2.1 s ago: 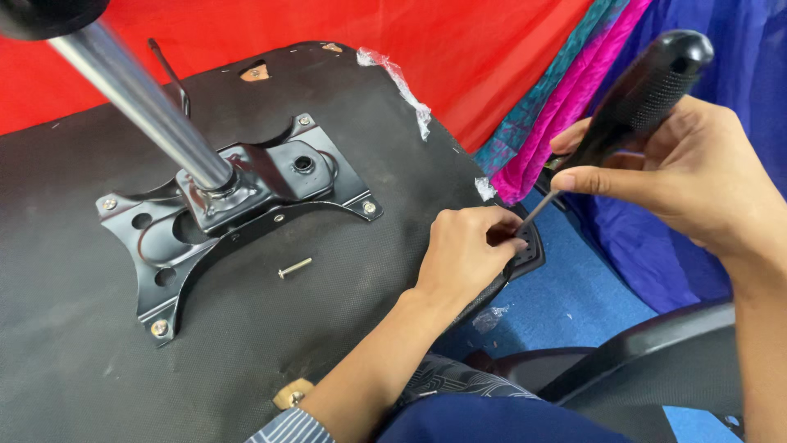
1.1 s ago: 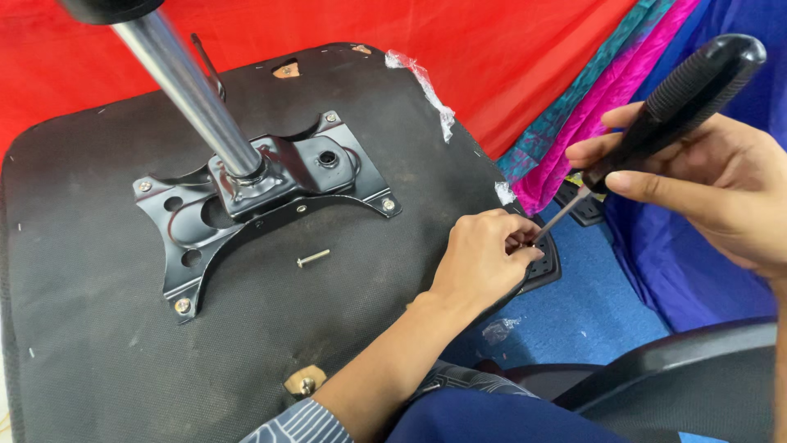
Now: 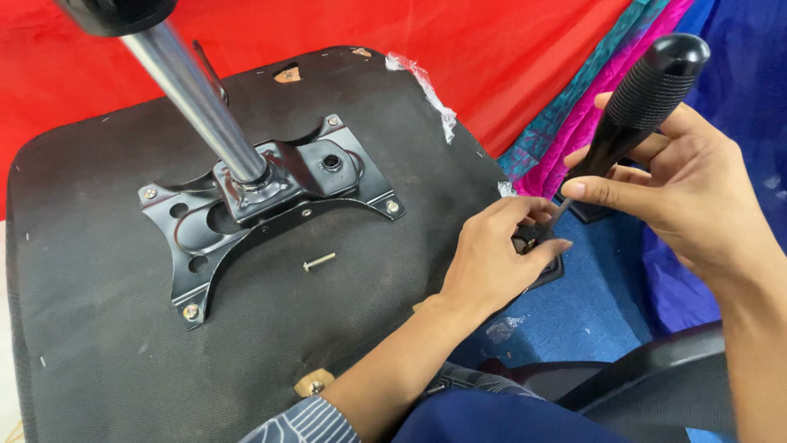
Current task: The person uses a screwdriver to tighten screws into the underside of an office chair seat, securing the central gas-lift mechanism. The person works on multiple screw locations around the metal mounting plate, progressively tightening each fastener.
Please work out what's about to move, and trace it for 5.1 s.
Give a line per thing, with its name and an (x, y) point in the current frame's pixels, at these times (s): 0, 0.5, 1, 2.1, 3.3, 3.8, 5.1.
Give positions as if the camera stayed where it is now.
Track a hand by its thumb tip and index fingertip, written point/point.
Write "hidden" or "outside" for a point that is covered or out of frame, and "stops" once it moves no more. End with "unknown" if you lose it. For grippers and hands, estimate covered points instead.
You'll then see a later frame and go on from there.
black-handled screwdriver: (617, 135) (638, 138) (651, 140) (661, 154) (651, 139) (649, 140) (633, 137)
left hand: (562, 245)/(549, 209) (559, 228)/(572, 212) (553, 230)/(564, 216) (554, 234)/(569, 217) (558, 238)/(569, 223) (558, 241)/(565, 222) (538, 236)/(561, 212)
right hand: (581, 187)/(595, 116) (617, 184)/(605, 132) (603, 185)/(610, 117) (594, 197)/(598, 134) (606, 186)/(607, 118) (609, 189)/(606, 117) (624, 181)/(605, 100)

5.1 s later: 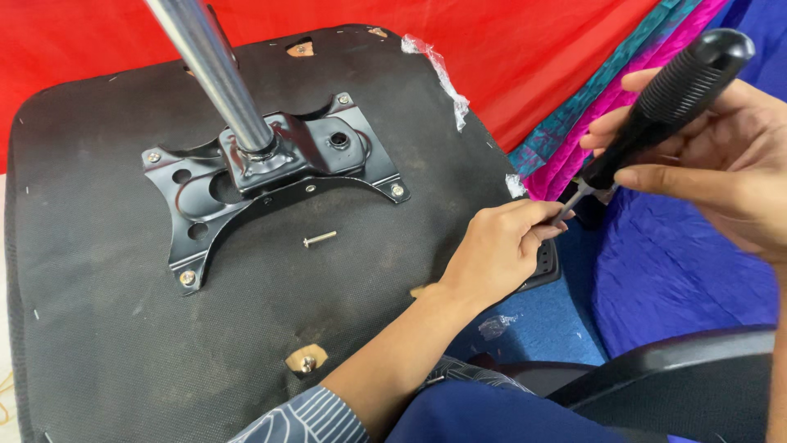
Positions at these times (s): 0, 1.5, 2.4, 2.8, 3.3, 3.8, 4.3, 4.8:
black-handled screwdriver: (646, 128) (628, 117) (621, 121) (616, 123) (613, 128) (649, 132) (647, 128) (638, 118)
left hand: (540, 225)/(565, 203) (562, 222)/(567, 201) (561, 225)/(568, 203) (563, 220)/(578, 207) (561, 228)/(578, 218) (567, 232)/(578, 213) (569, 227)/(578, 203) (569, 218)/(576, 192)
right hand: (632, 172)/(621, 88) (609, 161)/(609, 117) (602, 166)/(599, 106) (608, 175)/(594, 116) (610, 175)/(591, 114) (624, 167)/(629, 98) (599, 178)/(607, 138) (591, 166)/(592, 113)

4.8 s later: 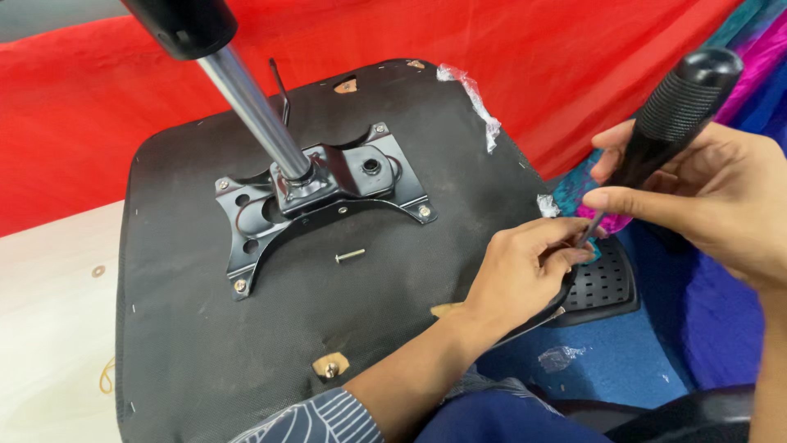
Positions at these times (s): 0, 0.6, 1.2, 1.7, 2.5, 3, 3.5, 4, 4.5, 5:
black-handled screwdriver: (649, 148) (638, 153) (605, 153) (648, 177) (624, 152) (628, 167) (633, 163) (661, 162) (617, 161) (642, 189)
left hand: (584, 248)/(591, 221) (578, 249)/(595, 240) (572, 251)/(591, 242) (569, 258)/(592, 242) (577, 243)/(598, 231) (572, 250)/(597, 237) (578, 255)/(596, 246) (575, 255)/(581, 237) (579, 262)/(575, 237) (578, 259)/(584, 245)
right hand: (601, 196)/(600, 143) (622, 192)/(607, 125) (591, 197)/(579, 145) (610, 231)/(592, 172) (617, 204)/(596, 151) (608, 216)/(586, 164) (586, 212)/(589, 177) (612, 214)/(612, 176) (598, 212)/(595, 162) (686, 255)/(626, 208)

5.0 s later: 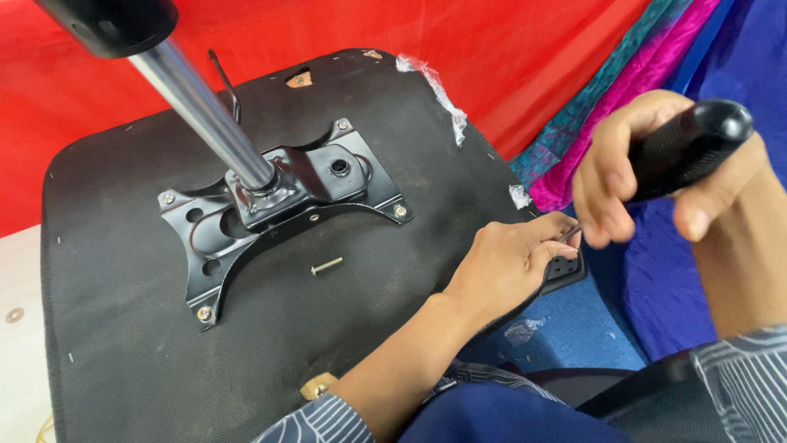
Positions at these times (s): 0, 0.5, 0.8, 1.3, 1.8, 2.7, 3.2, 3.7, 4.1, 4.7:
black-handled screwdriver: (652, 170) (618, 139) (625, 156) (614, 158) (615, 144) (614, 128) (605, 139) (651, 130) (651, 145) (651, 149)
left hand: (570, 241)/(573, 227) (549, 233)/(567, 217) (529, 251)/(564, 235) (554, 239)/(560, 240) (552, 238)/(562, 230) (543, 233)/(569, 217) (564, 237)/(579, 225) (576, 228)/(587, 207) (558, 229)/(582, 224) (545, 233)/(577, 220)
right hand: (700, 235)/(636, 191) (596, 113)/(608, 135) (574, 128)/(596, 152) (715, 148)/(666, 178) (610, 103)/(616, 154) (653, 104)/(609, 159) (596, 107)/(601, 159) (647, 76)/(645, 131) (646, 115)/(648, 152) (673, 80)/(642, 136)

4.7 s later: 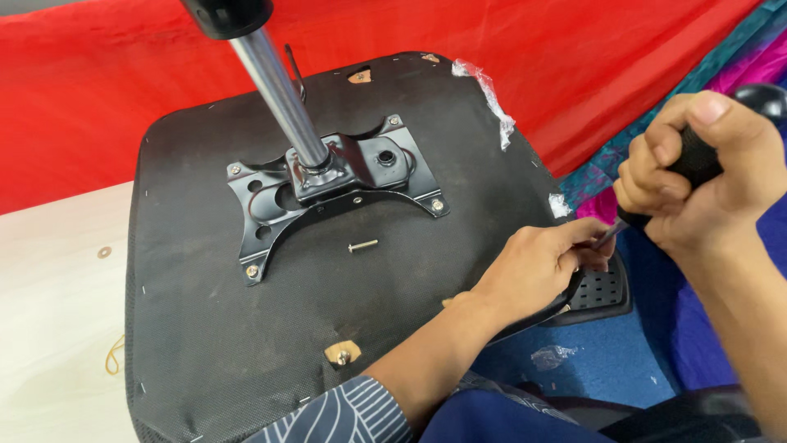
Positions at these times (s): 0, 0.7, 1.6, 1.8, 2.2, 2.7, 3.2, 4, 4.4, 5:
black-handled screwdriver: (684, 170) (651, 161) (668, 177) (659, 177) (674, 163) (685, 182) (673, 184) (646, 172) (642, 173) (635, 156)
left hand: (574, 248)/(608, 239) (589, 252)/(597, 247) (579, 257)/(595, 250) (579, 255)/(589, 258) (586, 259)/(594, 256) (577, 259)/(613, 229) (595, 256)/(603, 240) (588, 263)/(592, 247) (584, 258)/(588, 243) (570, 254)/(587, 235)
right hand: (710, 104)/(677, 157) (678, 187)/(635, 192) (636, 140)/(654, 155) (645, 198)/(642, 201) (704, 174)/(702, 172) (665, 145)/(684, 188) (723, 226)/(700, 211) (611, 162)/(635, 191) (621, 197)/(634, 191) (620, 135)/(653, 163)

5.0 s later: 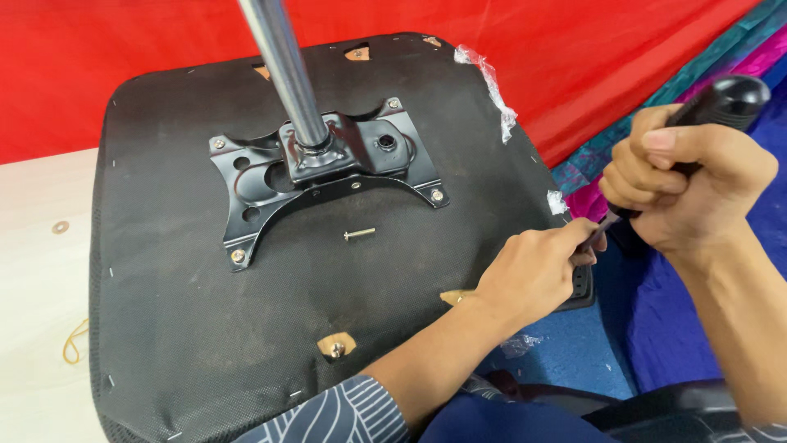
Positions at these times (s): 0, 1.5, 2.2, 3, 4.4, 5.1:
black-handled screwdriver: (667, 162) (714, 182) (689, 175) (674, 176) (711, 170) (704, 178)
left hand: (575, 255)/(595, 238) (585, 247)/(615, 240) (591, 255)/(603, 253) (577, 256)/(599, 252) (598, 244)/(629, 231) (593, 253)/(604, 245)
right hand: (656, 139)/(684, 172) (713, 129)/(729, 175) (737, 175)/(734, 176) (628, 148)/(653, 168) (674, 159)/(694, 141) (659, 178)/(662, 164)

